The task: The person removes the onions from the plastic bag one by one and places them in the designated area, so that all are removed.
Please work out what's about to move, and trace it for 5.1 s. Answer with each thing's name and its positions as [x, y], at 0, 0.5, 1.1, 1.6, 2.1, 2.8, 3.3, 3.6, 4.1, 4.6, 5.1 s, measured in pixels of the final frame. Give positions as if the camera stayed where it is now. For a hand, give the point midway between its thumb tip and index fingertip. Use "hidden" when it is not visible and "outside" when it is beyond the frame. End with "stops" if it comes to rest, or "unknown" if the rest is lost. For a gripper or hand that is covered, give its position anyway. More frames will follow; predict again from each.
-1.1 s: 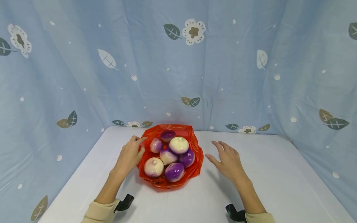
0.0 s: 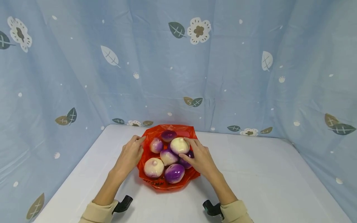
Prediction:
cream-white onion: [180, 146] [181, 145] [183, 141] [194, 142] [210, 144] [215, 148] stops
right hand: [180, 148] [181, 148] [184, 146] [195, 148] [212, 148] [217, 152] [218, 152] [219, 152] [219, 150] [213, 151] [201, 156]

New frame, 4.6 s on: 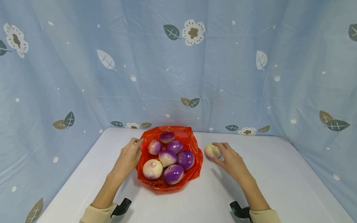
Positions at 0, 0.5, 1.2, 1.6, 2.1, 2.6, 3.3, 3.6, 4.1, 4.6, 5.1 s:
round purple onion: [186, 160] [186, 160] [186, 160] [185, 160] [186, 160] [188, 159] [200, 152] [205, 149] [213, 146] [220, 144] [228, 142]
right hand: [211, 153] [200, 158] [186, 162] [184, 163] [185, 163] [187, 161] [201, 156] [207, 153] [214, 150] [223, 147] [231, 145]

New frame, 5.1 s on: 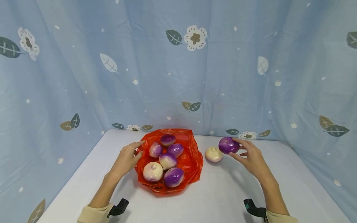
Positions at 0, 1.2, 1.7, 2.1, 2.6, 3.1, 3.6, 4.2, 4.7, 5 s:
round purple onion: [229, 146] [234, 153] stops
right hand: [232, 149] [237, 155] [235, 156] [235, 156] [234, 157] [235, 156] [236, 153] [225, 153] [212, 158] [203, 161]

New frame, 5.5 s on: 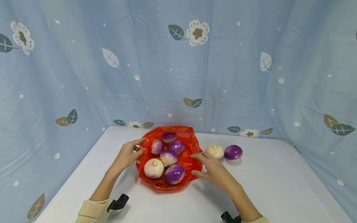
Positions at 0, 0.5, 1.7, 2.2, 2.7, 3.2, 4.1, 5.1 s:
oval purple onion: [175, 174] [175, 174] [174, 174] [175, 175] [176, 174] [179, 171] [186, 166] [210, 152]
right hand: [190, 167] [180, 172] [173, 177] [175, 178] [176, 177] [179, 174] [187, 169] [211, 156]

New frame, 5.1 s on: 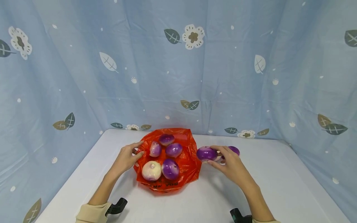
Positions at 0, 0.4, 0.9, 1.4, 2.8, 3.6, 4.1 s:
oval purple onion: [207, 154] [210, 153] [219, 150] [229, 148] [248, 148] [251, 152] [251, 154]
right hand: [209, 157] [212, 157] [222, 153] [233, 151] [252, 151] [253, 155] [253, 157]

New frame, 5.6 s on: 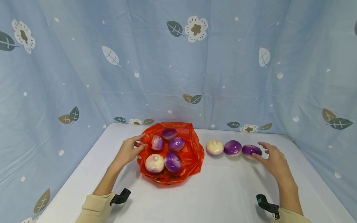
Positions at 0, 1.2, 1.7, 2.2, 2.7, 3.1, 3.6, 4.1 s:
right hand: [256, 151] [213, 152] [204, 156] [190, 165] [183, 169] [177, 166] [170, 164] [170, 165]

